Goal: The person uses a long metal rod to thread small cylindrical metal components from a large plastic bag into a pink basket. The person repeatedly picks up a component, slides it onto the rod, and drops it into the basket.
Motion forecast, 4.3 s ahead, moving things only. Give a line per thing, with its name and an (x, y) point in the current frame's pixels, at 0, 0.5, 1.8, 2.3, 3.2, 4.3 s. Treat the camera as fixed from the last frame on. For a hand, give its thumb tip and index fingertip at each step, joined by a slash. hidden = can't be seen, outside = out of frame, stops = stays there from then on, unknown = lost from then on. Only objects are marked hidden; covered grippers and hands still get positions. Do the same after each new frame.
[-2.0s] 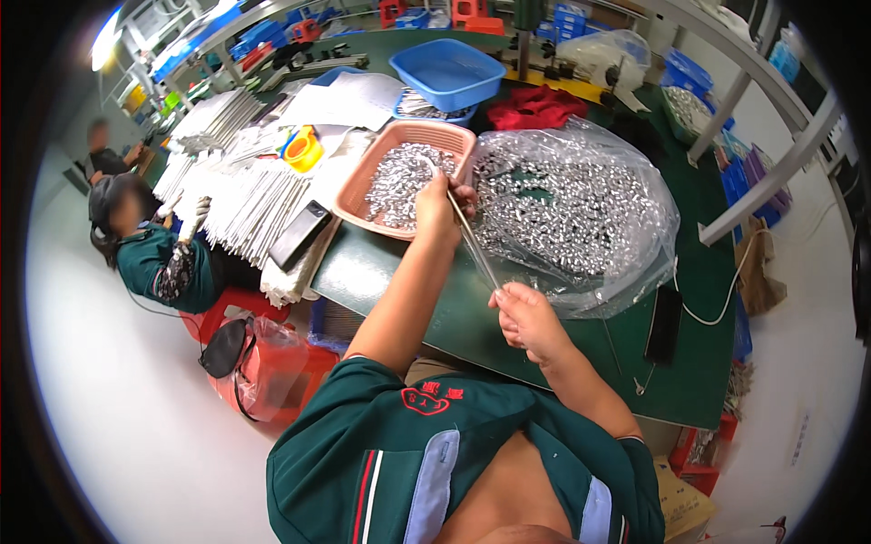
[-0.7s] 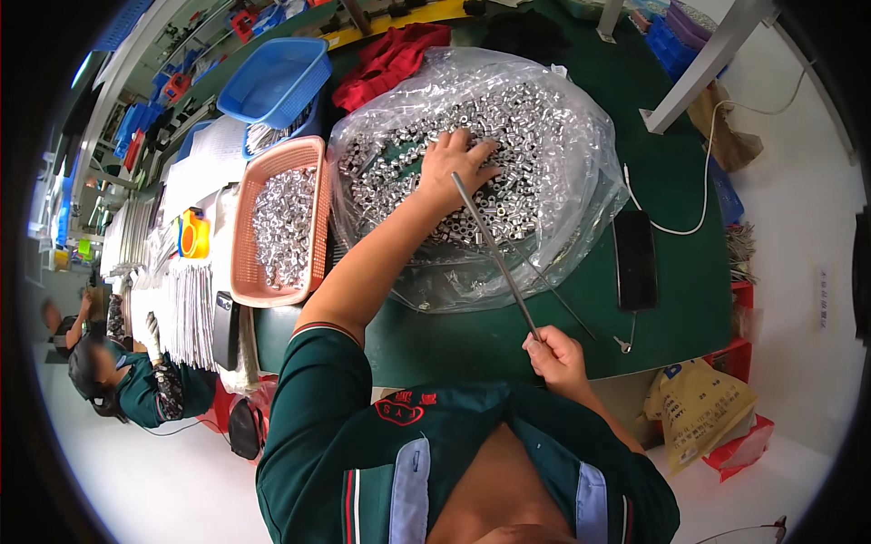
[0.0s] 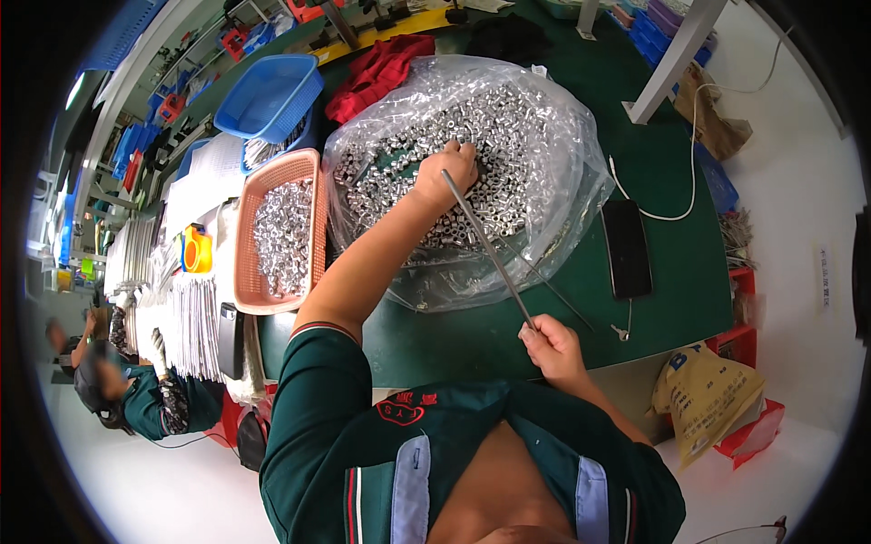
long metal rod: (491, 249) (488, 248) (474, 269) (480, 265) (487, 256) (472, 265)
handful of small metal components: (460, 152) (415, 164) (399, 219) (406, 231) (401, 221) (402, 229)
left hand: (472, 166)/(463, 160) (412, 145)/(423, 147) (387, 196)/(403, 199) (406, 204)/(421, 211) (390, 202)/(409, 206) (386, 200)/(419, 205)
right hand: (525, 333)/(525, 340) (524, 331)/(525, 339) (531, 339)/(524, 350) (540, 329)/(537, 333) (542, 335)/(536, 344) (530, 337)/(526, 345)

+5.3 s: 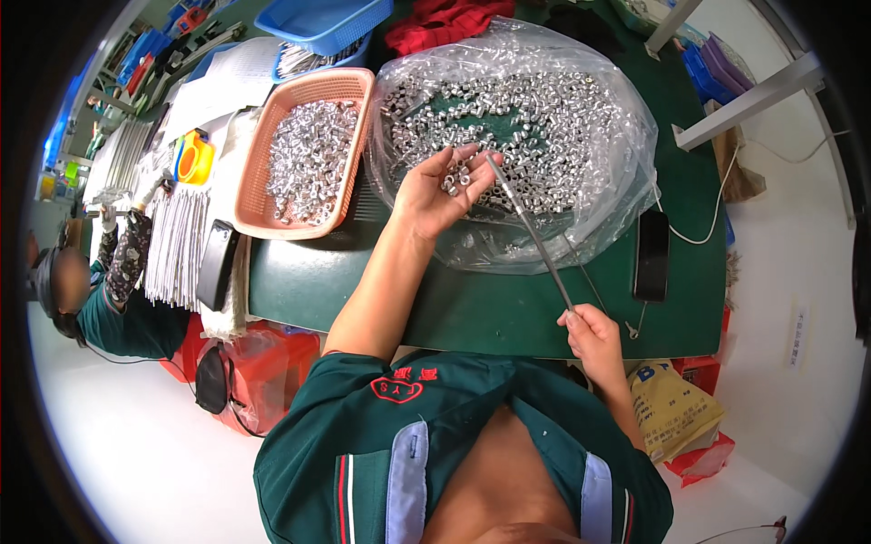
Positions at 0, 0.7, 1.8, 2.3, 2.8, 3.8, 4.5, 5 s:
long metal rod: (532, 234) (515, 246) (527, 259) (509, 254) (515, 253) (519, 247) (521, 250) (513, 241)
left hand: (447, 150)/(475, 149) (464, 161)/(467, 138) (457, 144)/(490, 164) (431, 141)/(472, 147) (417, 136)/(464, 140) (476, 157)/(492, 151) (478, 163)/(479, 145) (438, 145)/(470, 142)
right hand: (570, 317)/(562, 325) (565, 326)/(559, 330) (592, 318)/(594, 316) (568, 322)/(563, 328) (571, 329)/(564, 334) (566, 321)/(561, 326) (561, 325)/(555, 331) (554, 321)/(547, 328)

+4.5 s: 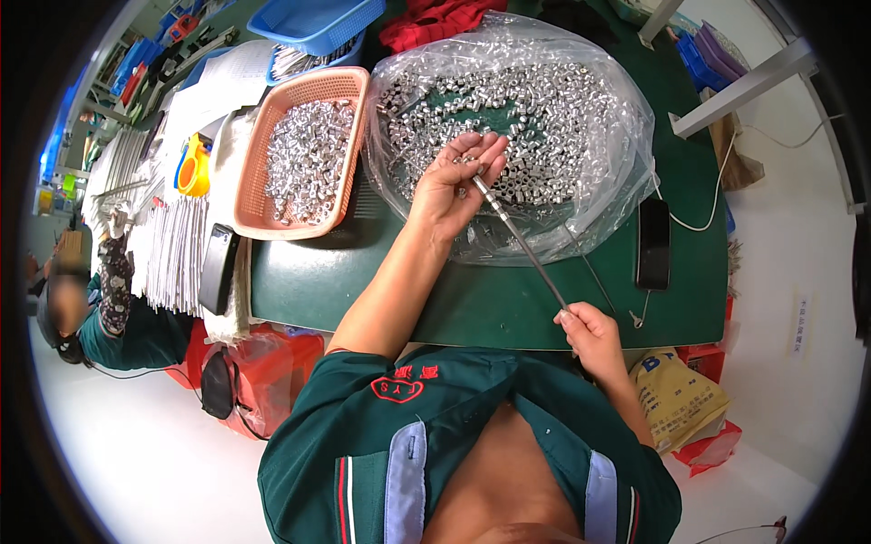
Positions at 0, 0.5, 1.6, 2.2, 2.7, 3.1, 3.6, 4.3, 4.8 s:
long metal rod: (521, 242) (513, 233) (517, 234) (531, 222) (530, 234) stops
left hand: (475, 157)/(476, 139) (435, 141)/(467, 136) (464, 151)/(480, 152) (453, 140)/(499, 153) (473, 154)/(487, 140) (469, 153)/(485, 142) (466, 153)/(481, 140) (482, 162)/(493, 153) (459, 144)/(498, 147)
right hand: (564, 316)/(559, 323) (557, 312)/(550, 320) (563, 311)/(557, 320) (566, 304)/(560, 310) (580, 314)/(577, 318) (582, 317)/(582, 320) (570, 314)/(565, 319) stops

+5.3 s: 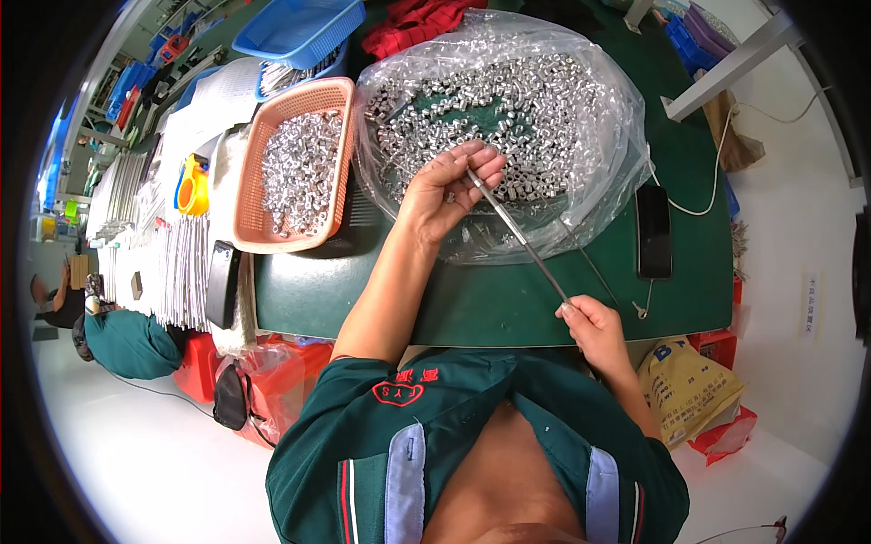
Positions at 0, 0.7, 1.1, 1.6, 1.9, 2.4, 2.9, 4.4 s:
long metal rod: (520, 235) (523, 222) (520, 235) (518, 239) (528, 216) (537, 216) (543, 215) (564, 210)
handful of small metal components: (453, 190) (460, 181) (455, 186) (467, 208) (461, 195) hidden hidden hidden
left hand: (462, 155)/(477, 145) (437, 141)/(490, 143) (446, 145)/(487, 142) (470, 156)/(506, 160) (445, 143)/(487, 155) (440, 146)/(464, 151) (472, 166)/(471, 140) (537, 156)/(533, 117)
right hand: (567, 309)/(560, 318) (566, 301)/(558, 312) (569, 311)/(563, 320) (562, 307)/(555, 319) (566, 293)/(559, 306) (575, 297)/(567, 308) (577, 297)/(570, 306) (587, 294)/(579, 303)

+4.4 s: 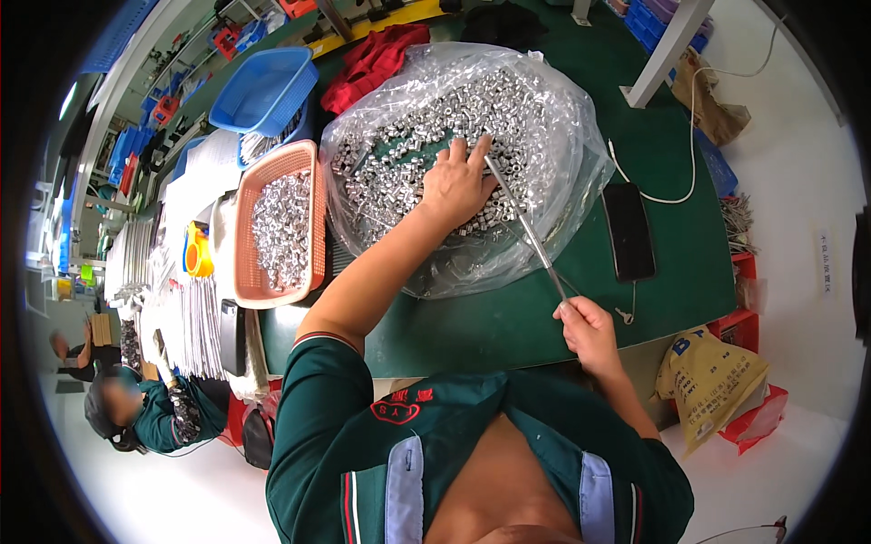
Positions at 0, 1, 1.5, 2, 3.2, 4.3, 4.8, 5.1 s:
long metal rod: (528, 228) (532, 228) (530, 229) (510, 226) (490, 238) (498, 238) (485, 236) (483, 229)
handful of small metal components: hidden (484, 138) (425, 152) (415, 161) (410, 205) (419, 213) (416, 212) (412, 209)
left hand: (497, 179)/(486, 141) (493, 160)/(491, 145) (420, 133)/(431, 127) (396, 137)/(414, 137) (401, 175)/(421, 177) (422, 184)/(437, 193) (413, 178)/(435, 187) (405, 175)/(427, 178)
right hand: (564, 308)/(557, 319) (565, 307)/(559, 317) (565, 305)/(558, 316) (552, 303)/(545, 315) (547, 310)/(543, 319) (563, 300)/(561, 303) (544, 302)/(541, 314) (540, 298)/(536, 313)

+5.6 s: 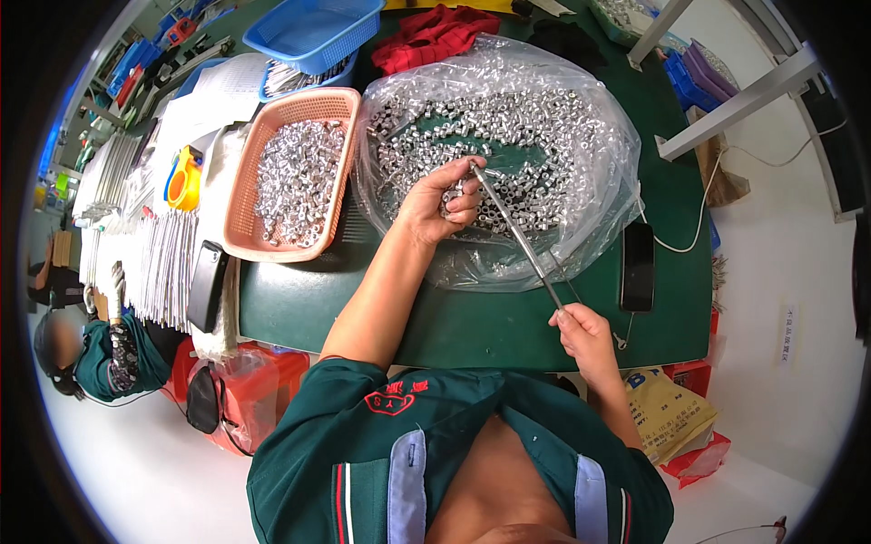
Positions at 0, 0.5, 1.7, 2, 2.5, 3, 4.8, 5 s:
handful of small metal components: (453, 193) (471, 200) (460, 202) (455, 196) (456, 196) (465, 201) (475, 202) (462, 198)
left hand: (458, 161)/(479, 164) (474, 163)/(500, 178) (471, 164)/(487, 185) (456, 157)/(482, 170) (457, 160)/(481, 167) (475, 166)/(495, 180) (468, 161)/(502, 181) (464, 165)/(485, 173)
right hand: (562, 316)/(555, 326) (563, 305)/(555, 319) (579, 318)/(580, 319) (561, 320)/(555, 329) (560, 321)/(554, 329) (567, 319)/(563, 324) stops

